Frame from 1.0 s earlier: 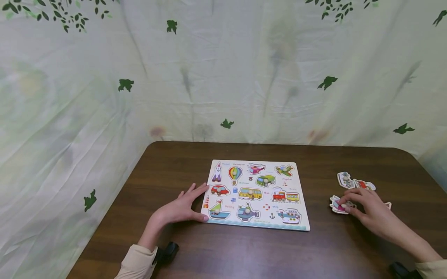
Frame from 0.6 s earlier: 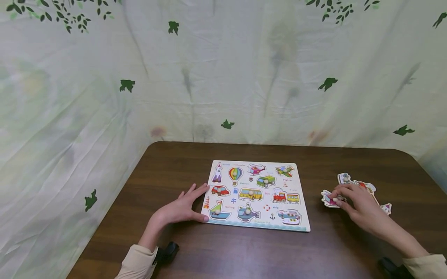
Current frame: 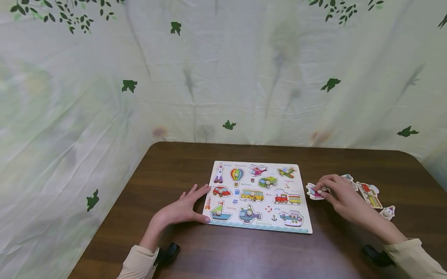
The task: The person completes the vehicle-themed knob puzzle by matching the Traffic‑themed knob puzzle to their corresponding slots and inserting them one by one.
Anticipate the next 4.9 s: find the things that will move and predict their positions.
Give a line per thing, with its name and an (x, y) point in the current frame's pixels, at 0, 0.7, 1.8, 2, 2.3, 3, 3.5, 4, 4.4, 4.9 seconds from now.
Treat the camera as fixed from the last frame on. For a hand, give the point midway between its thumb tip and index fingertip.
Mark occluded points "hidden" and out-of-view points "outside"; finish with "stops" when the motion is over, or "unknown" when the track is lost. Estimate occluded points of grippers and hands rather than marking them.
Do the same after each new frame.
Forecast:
pink helicopter puzzle piece: (317, 192) (303, 183) (283, 169) (278, 170) (274, 169) (261, 170) stops
right hand: (311, 193) (296, 184) (277, 171) (273, 170) (267, 170) (256, 170) (251, 171) (251, 172) (256, 166) (279, 161)

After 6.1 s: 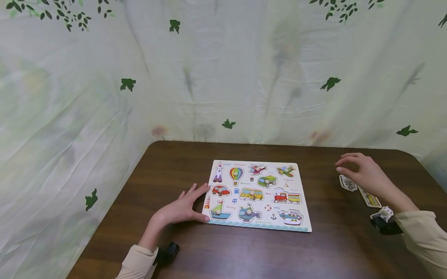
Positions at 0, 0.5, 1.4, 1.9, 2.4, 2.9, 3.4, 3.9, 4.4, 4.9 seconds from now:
blue and white ship puzzle piece: (348, 182) (348, 182) (347, 180) (341, 177) (333, 177) (323, 182) (313, 190) (307, 201) (296, 213) (290, 217)
right hand: (330, 169) (340, 177) (339, 179) (335, 176) (327, 176) (317, 182) (308, 191) (301, 201) (291, 213) (283, 219)

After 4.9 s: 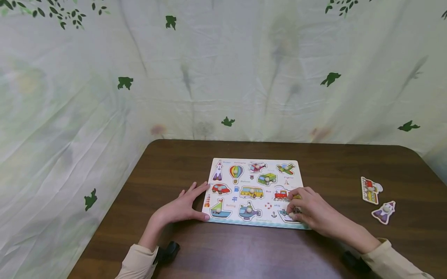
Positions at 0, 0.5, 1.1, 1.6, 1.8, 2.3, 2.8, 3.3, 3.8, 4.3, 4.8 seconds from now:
right hand: (284, 217) (285, 218) (283, 218) (283, 218) (283, 218) (286, 215) (311, 202) (344, 194) (361, 188) stops

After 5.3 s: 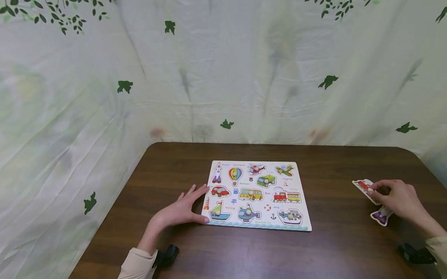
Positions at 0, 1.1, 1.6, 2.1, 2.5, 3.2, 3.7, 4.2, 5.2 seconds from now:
red and yellow train puzzle piece: (367, 191) (345, 182) (326, 184) (316, 187) (307, 191) (293, 196) (287, 196) stops
right hand: (363, 190) (340, 184) (322, 187) (310, 190) (301, 193) (288, 197) (281, 198) (280, 199) (324, 198)

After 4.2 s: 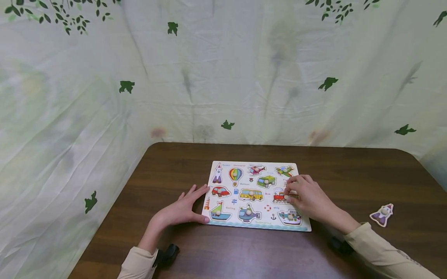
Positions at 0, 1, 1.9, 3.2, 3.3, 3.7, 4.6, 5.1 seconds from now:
purple and white rocket puzzle piece: (383, 215) (383, 215) (383, 215) (384, 213) (383, 212) (366, 202) (322, 188) (302, 183)
right hand: (280, 199) (324, 199) (373, 214) (376, 212) (374, 212) (358, 204) (314, 188) (295, 183)

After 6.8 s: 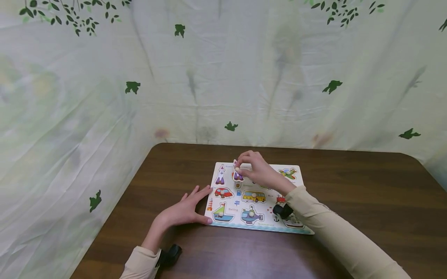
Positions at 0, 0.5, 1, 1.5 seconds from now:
purple and white rocket puzzle piece: (238, 170) (227, 172) (221, 175) hidden
right hand: (230, 171) (220, 171) (215, 173) unknown

